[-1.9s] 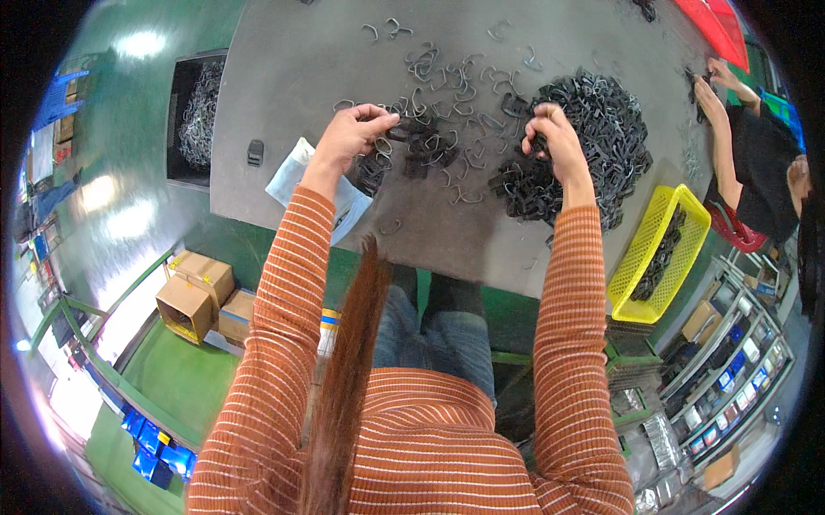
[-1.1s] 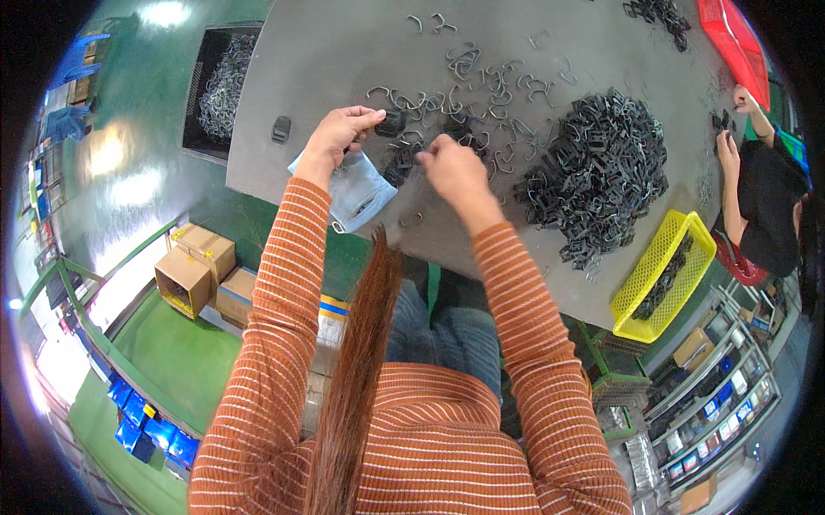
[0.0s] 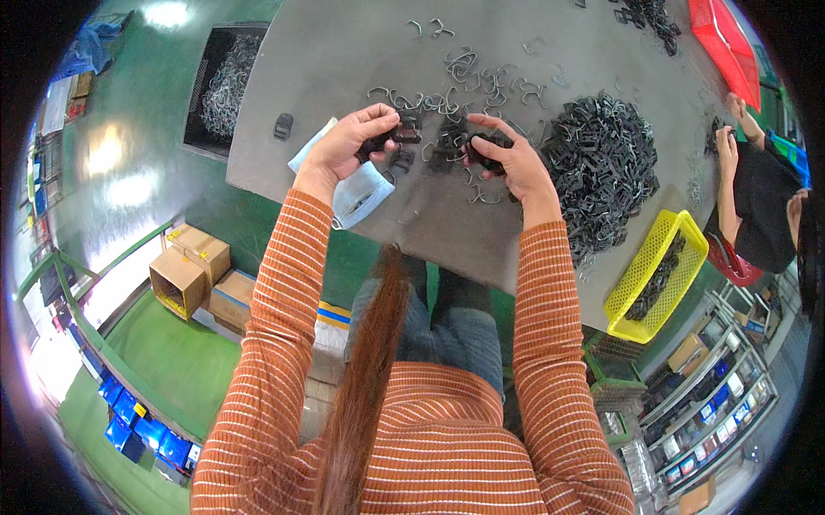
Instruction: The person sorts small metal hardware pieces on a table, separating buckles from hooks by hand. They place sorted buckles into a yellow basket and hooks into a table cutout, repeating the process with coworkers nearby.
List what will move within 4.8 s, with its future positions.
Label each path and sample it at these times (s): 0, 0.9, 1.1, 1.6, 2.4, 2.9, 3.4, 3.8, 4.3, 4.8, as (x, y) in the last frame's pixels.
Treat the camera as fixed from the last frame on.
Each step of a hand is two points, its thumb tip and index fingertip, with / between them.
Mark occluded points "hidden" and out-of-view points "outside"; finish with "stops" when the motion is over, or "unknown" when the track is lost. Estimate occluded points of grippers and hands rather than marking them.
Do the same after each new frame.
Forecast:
handful of black buckles: (384, 138) (344, 130) (338, 136) (391, 126) hidden hidden hidden hidden hidden hidden
handful of black buckles: (487, 151) (457, 137) (405, 158) (469, 188) hidden hidden hidden hidden hidden hidden
few black buckles: hidden hidden hidden hidden hidden hidden (442, 147) (438, 150) (455, 111) (433, 106)
few black buckles: hidden hidden hidden hidden hidden hidden (514, 140) (526, 151) (517, 155) (478, 130)
left hand: (395, 113)/(393, 119) (344, 109)/(357, 100) (340, 105)/(350, 107) (392, 129)/(376, 121) (619, 230)/(624, 208) (432, 116)/(420, 111) (426, 108)/(420, 117) (437, 142)/(429, 142) (457, 122)/(448, 98) (429, 97)/(430, 106)
right hand: (474, 138)/(469, 132) (441, 134)/(451, 133) (409, 166)/(418, 155) (461, 182)/(465, 184) (650, 279)/(673, 276) (460, 138)/(477, 125) (519, 137)/(522, 131) (534, 149)/(535, 143) (528, 151)/(531, 147) (478, 132)/(489, 129)

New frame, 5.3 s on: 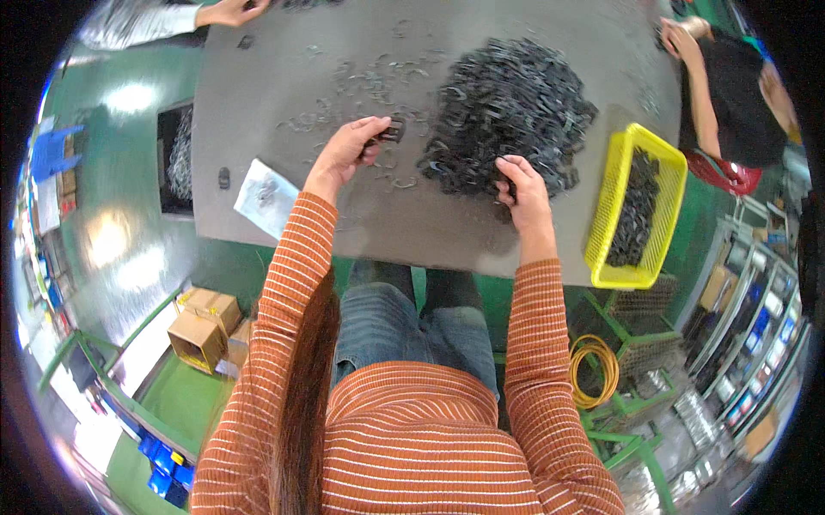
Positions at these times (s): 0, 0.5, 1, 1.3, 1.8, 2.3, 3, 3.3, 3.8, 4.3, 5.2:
light blue plastic pouch: (269, 200) (269, 200) (269, 200) (269, 200) (269, 200) (269, 200) (269, 200) (269, 200) (269, 200) (283, 201) (258, 238)
single black plastic buckle: (224, 178) (224, 178) (224, 178) (224, 178) hidden hidden hidden hidden (218, 217) (265, 198) (247, 245)
bunch of metal hooks: (361, 97) (361, 97) (361, 97) (365, 98) (331, 124) (327, 134) (330, 120) (295, 122) (300, 126) (300, 126) hidden
left hand: (387, 121)/(390, 133) (627, 219)/(630, 194) (379, 201)/(341, 182) (356, 110)/(322, 90) (220, 151)/(210, 140) (225, 179)/(222, 165) (229, 206)/(222, 196) (229, 203)/(215, 194) (226, 211)/(215, 207) (282, 205)/(251, 183) (255, 252)/(243, 246)
right hand: (501, 161)/(500, 161) (651, 235)/(664, 234) (410, 195)/(419, 162) (396, 42)/(420, 18) (377, 119)/(398, 90) (285, 122)/(276, 104) (348, 128)/(367, 103) (300, 144)/(308, 116) (369, 197)/(374, 170) (331, 171)/(345, 140) (176, 178)/(169, 162)

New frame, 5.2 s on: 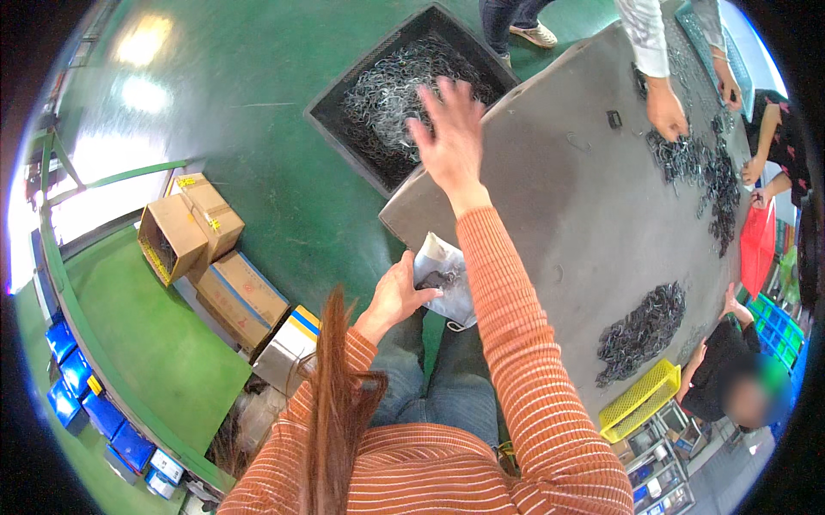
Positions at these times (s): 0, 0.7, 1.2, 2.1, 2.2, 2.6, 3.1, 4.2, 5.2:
light blue plastic pouch: (446, 281) (445, 265) (455, 221) stops
single black plastic buckle: (432, 281) (432, 258) (460, 218) stops
handful of black buckles: hidden hidden hidden hidden hidden (623, 284) (621, 291) (628, 257) (640, 266)
left hand: (436, 296)/(411, 268) (432, 269)/(413, 235) (583, 293)/(595, 277) (619, 246)/(613, 237) (622, 246)/(618, 241) (600, 241)/(601, 218) (614, 245)/(597, 241) (603, 250)/(592, 231) (601, 231)/(596, 214)
right hand: (413, 122)/(425, 94) (435, 116)/(454, 82) (592, 377)/(602, 378) (623, 319)/(623, 309) (620, 299)/(619, 291) (620, 284)/(619, 278) (621, 301)/(628, 291) (630, 257)/(631, 260) (643, 268)/(642, 271)

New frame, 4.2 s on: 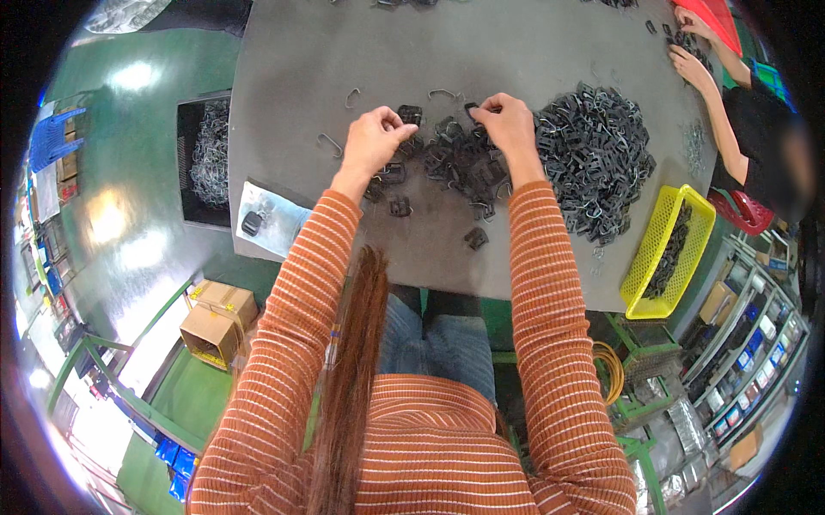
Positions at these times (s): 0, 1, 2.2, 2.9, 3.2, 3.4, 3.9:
handful of black buckles: (407, 117) (384, 128) (406, 152) (426, 154) (516, 180) (644, 237) hidden
handful of black buckles: (474, 111) (504, 107) (508, 187) (533, 203) (614, 262) (650, 283) hidden
left hand: (416, 133)/(394, 125) (392, 119)/(378, 109) (425, 147)/(421, 148) (430, 163)/(421, 159) (527, 185)/(513, 189) (647, 244)/(635, 240) (503, 202)/(500, 186)
right hand: (472, 109)/(485, 110) (507, 107)/(518, 110) (509, 190)/(514, 180) (531, 206)/(535, 204) (618, 256)/(618, 253) (656, 271)/(656, 270) (553, 218)/(556, 212)

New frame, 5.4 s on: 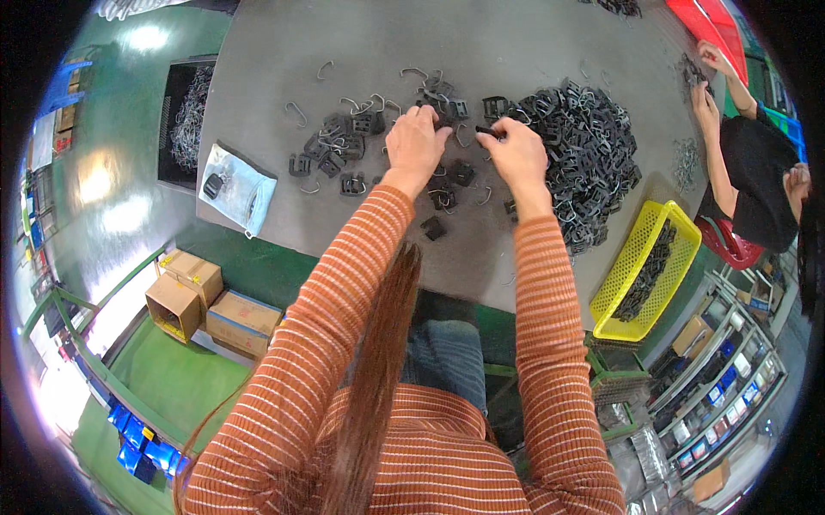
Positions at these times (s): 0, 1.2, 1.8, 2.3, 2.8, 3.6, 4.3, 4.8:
handful of black buckles: (438, 122) (374, 114) (433, 163) (446, 157) (634, 250) hidden hidden hidden
handful of black buckles: (490, 131) (511, 112) (460, 126) (487, 110) (645, 276) hidden hidden hidden
handful of black buckles: hidden hidden hidden hidden hidden (409, 169) (405, 155) (391, 168)
handful of black buckles: hidden hidden hidden hidden hidden (473, 150) (490, 141) hidden
left hand: (448, 131)/(428, 123) (381, 94)/(378, 100) (431, 165)/(427, 150) (449, 163)/(434, 144) (630, 254)/(627, 238) (419, 163)/(413, 160) (415, 155)/(408, 159) (374, 166)/(372, 158)
right hand: (482, 139)/(498, 134) (504, 112)/(510, 117) (461, 132)/(472, 111) (486, 120)/(499, 93) (633, 267)/(644, 266) (477, 152)/(482, 144) (483, 155)/(497, 140) (485, 149)/(494, 129)

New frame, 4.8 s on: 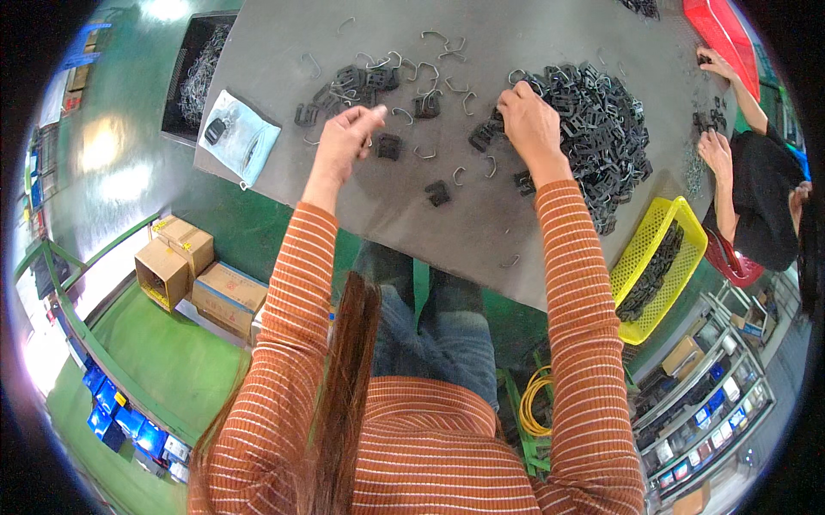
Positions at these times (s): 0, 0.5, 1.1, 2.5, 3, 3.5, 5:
handful of black buckles: (398, 127) (383, 139) hidden (336, 104) (379, 94) (369, 101) hidden
handful of black buckles: hidden hidden (476, 137) (444, 92) (431, 89) (428, 104) hidden
left hand: (381, 119)/(379, 115) (399, 152)/(392, 139) (443, 198)/(431, 181) (340, 83)/(347, 86) (383, 98)/(366, 84) (386, 102)/(378, 103) (419, 121)/(411, 95)
right hand: (496, 120)/(506, 101) (511, 122)/(513, 120) (478, 143)/(493, 133) (437, 84)/(441, 82) (432, 93)/(455, 84) (421, 109)/(433, 97) (486, 109)/(494, 102)

